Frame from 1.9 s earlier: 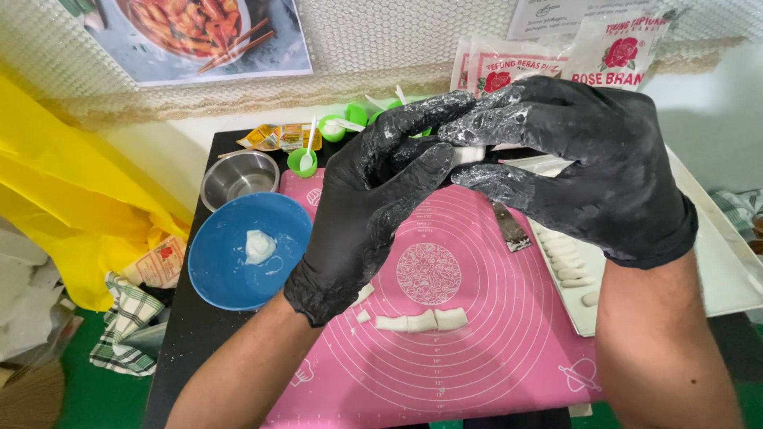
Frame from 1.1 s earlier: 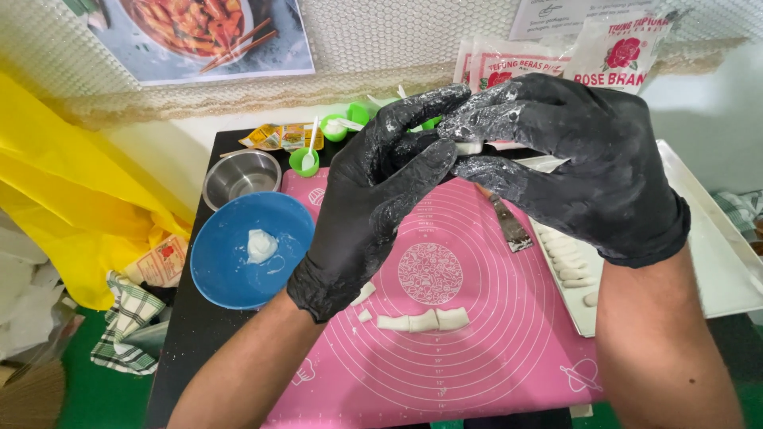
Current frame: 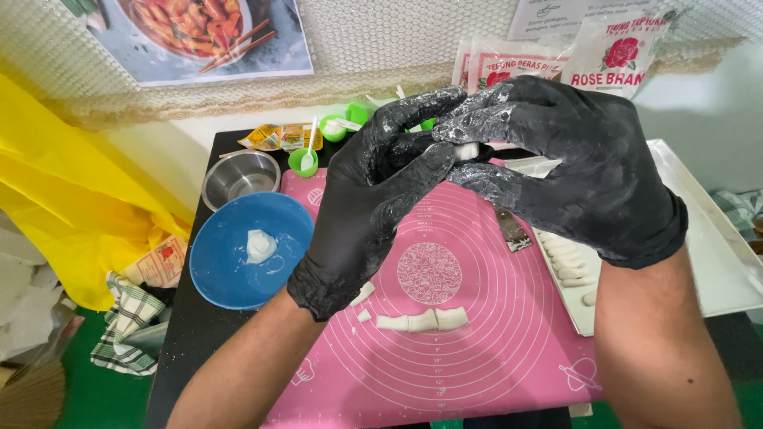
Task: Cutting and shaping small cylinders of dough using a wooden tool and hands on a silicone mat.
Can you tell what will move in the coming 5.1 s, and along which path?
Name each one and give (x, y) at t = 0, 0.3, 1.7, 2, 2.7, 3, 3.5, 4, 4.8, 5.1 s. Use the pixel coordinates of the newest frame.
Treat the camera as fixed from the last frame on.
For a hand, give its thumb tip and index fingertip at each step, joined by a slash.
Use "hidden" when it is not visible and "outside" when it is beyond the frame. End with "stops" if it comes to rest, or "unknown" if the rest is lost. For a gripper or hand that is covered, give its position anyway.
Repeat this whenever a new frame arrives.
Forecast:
small white dough cylinder: (465, 150) (462, 152) (457, 273) (450, 307) (452, 352) (435, 372) hidden hidden outside outside
left hand: (453, 156)/(449, 98) (441, 147)/(449, 101) (441, 282)/(447, 220) (448, 303)/(444, 260) (365, 287)/(414, 252) (359, 299)/(435, 258) (412, 389)/(436, 330) (386, 407)/(472, 361) (388, 412)/(476, 364) (399, 398)/(481, 368)
right hand: (453, 170)/(466, 132) (473, 185)/(461, 175) (464, 288)/(470, 251) (457, 330)/(463, 293) (448, 363)/(448, 344) (437, 386)/(443, 357) outside/(389, 376) outside/(396, 386) outside/(484, 357) outside/(357, 427)

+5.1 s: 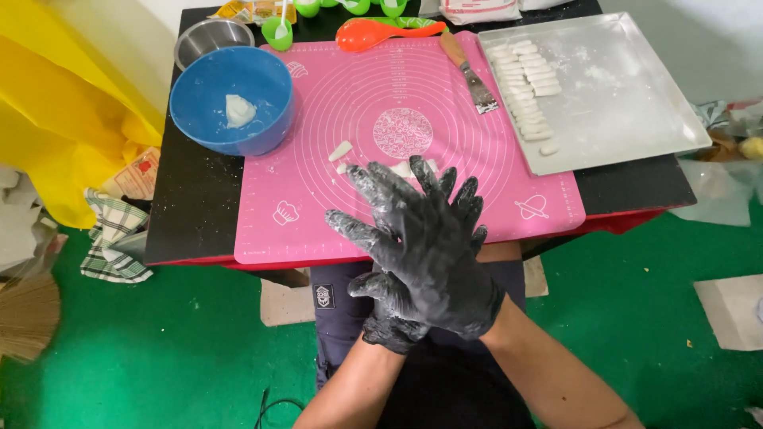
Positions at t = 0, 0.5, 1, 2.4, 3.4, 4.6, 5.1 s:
small white dough cylinder: (421, 266) (407, 263) (406, 259) (404, 262) (406, 262) (402, 249) (417, 244)
left hand: (379, 210)/(451, 184) (354, 205)/(427, 176) (358, 201)/(430, 174) (378, 195)/(426, 183) (367, 195)/(423, 176) (341, 204)/(406, 168) (379, 216)/(413, 189)
right hand: (359, 282)/(341, 197) (423, 264)/(413, 235) (410, 285)/(409, 249) (406, 277)/(405, 238) (401, 248)/(408, 216) (398, 252)/(412, 222) (411, 253)/(419, 221)

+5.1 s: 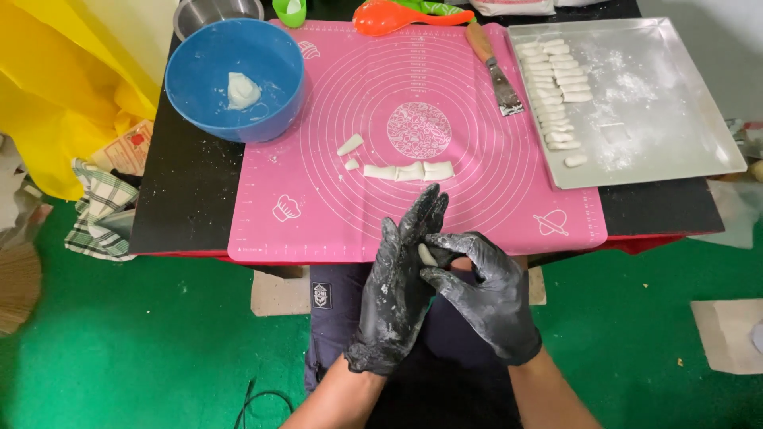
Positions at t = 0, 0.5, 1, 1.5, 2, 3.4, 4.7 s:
small white dough cylinder: (427, 255) (507, 210) (581, 93) (576, 103) stops
metal scraper with wooden handle: (492, 68) (492, 68) (492, 68) (492, 68) (492, 68) (489, 65) (435, 99)
left hand: (388, 223)/(427, 196) (370, 227)/(412, 196) (354, 219)/(402, 195) (361, 214)/(408, 194) (367, 213)/(411, 196) (362, 162)/(388, 146) (372, 154)/(402, 145)
right hand: (420, 266)/(432, 233) (517, 213)/(513, 191) (596, 100)/(593, 83) (607, 117)/(586, 93) (609, 114)/(584, 92) (486, 96)/(496, 62) (437, 126)/(431, 118)

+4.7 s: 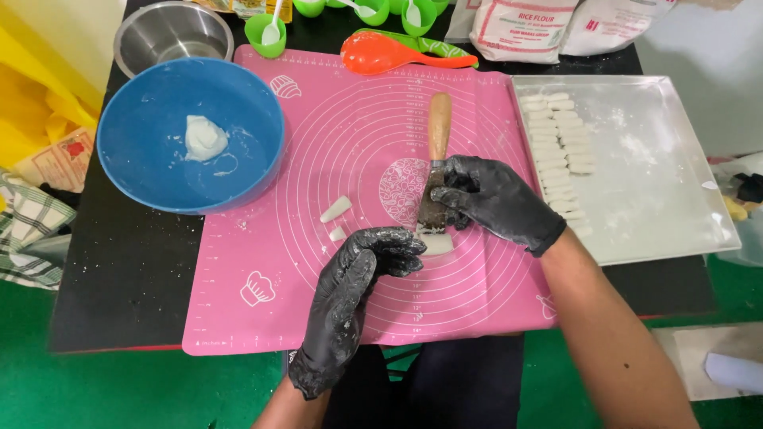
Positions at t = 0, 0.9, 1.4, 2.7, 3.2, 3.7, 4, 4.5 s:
metal scraper with wooden handle: (436, 164) (432, 175) (430, 193) (513, 195) (513, 317) (547, 247) (515, 190) (539, 240)
white dough piece: (436, 244) (438, 252) (443, 267) (471, 276) (455, 291) (440, 294) (422, 290) (427, 303)
left hand: (369, 258)/(403, 236) (370, 255)/(410, 237) (372, 255)/(405, 237) (405, 277)/(428, 247) (431, 319)/(433, 270) (405, 311)/(423, 273) (385, 311)/(405, 270) (386, 319)/(408, 273)
right hand: (437, 193)/(429, 179) (441, 209)/(426, 189) (441, 224)/(424, 207) (475, 217)/(474, 216) (479, 288)/(486, 277) (500, 241)/(488, 227) (502, 191)/(502, 199) (499, 229)/(500, 212)

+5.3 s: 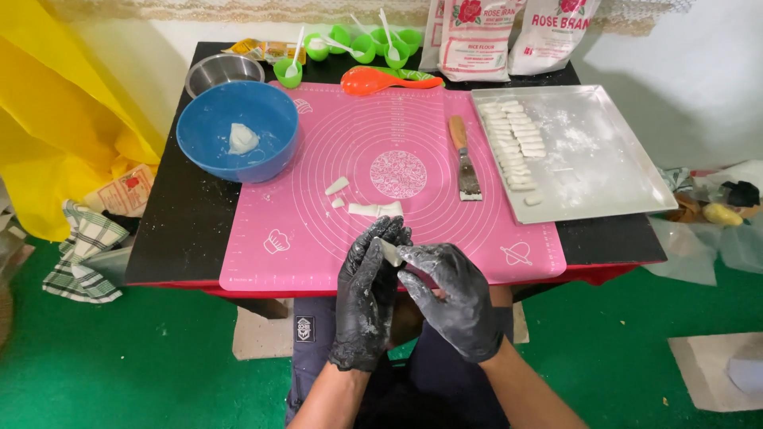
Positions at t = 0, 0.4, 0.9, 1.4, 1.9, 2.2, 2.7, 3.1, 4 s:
white dough piece: (390, 251) (399, 255) (391, 277) (397, 278) (404, 280) (409, 282) hidden hidden (408, 285)
left hand: (378, 251)/(385, 226) (386, 256)/(397, 226) (382, 249)/(393, 217) (381, 266)/(421, 229) (401, 261)/(428, 233) (370, 263)/(415, 234) (372, 262)/(410, 240) (367, 252)/(408, 233) (365, 242)/(407, 229)
right hand: (403, 274)/(409, 258) (400, 269)/(412, 254) (429, 253)/(429, 235) (410, 274)/(435, 202) (400, 248)/(413, 180) (410, 237)/(411, 183) (372, 291)/(359, 212) (360, 292)/(351, 219) (394, 227)/(398, 194)

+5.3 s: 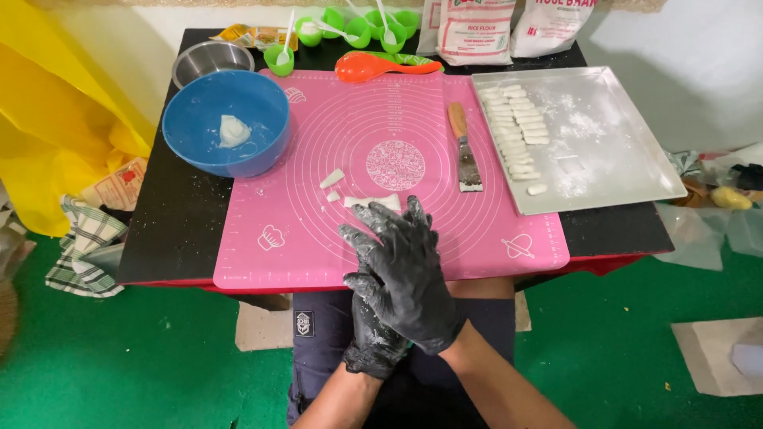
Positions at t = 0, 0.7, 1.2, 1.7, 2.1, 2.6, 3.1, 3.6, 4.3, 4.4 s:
white dough piece: hidden (405, 286) (405, 287) (404, 292) (403, 296) (405, 295) (405, 299) (380, 291) (393, 292) (394, 293)
left hand: (356, 245)/(402, 227) (358, 245)/(403, 226) (363, 249)/(410, 224) (430, 276)/(420, 237) (360, 235)/(406, 228) (364, 241)/(410, 228) (365, 252)/(414, 225) (353, 242)/(397, 217) (363, 245)/(406, 215) (364, 245)/(409, 216)
right hand: (349, 280)/(347, 224) (381, 230)/(388, 194) (390, 225)/(387, 192) (375, 241)/(378, 207) (387, 237)/(387, 210) (374, 247)/(379, 210) (393, 238)/(390, 204) (393, 289)/(391, 263) (409, 311)/(406, 293) (410, 312)/(409, 294)

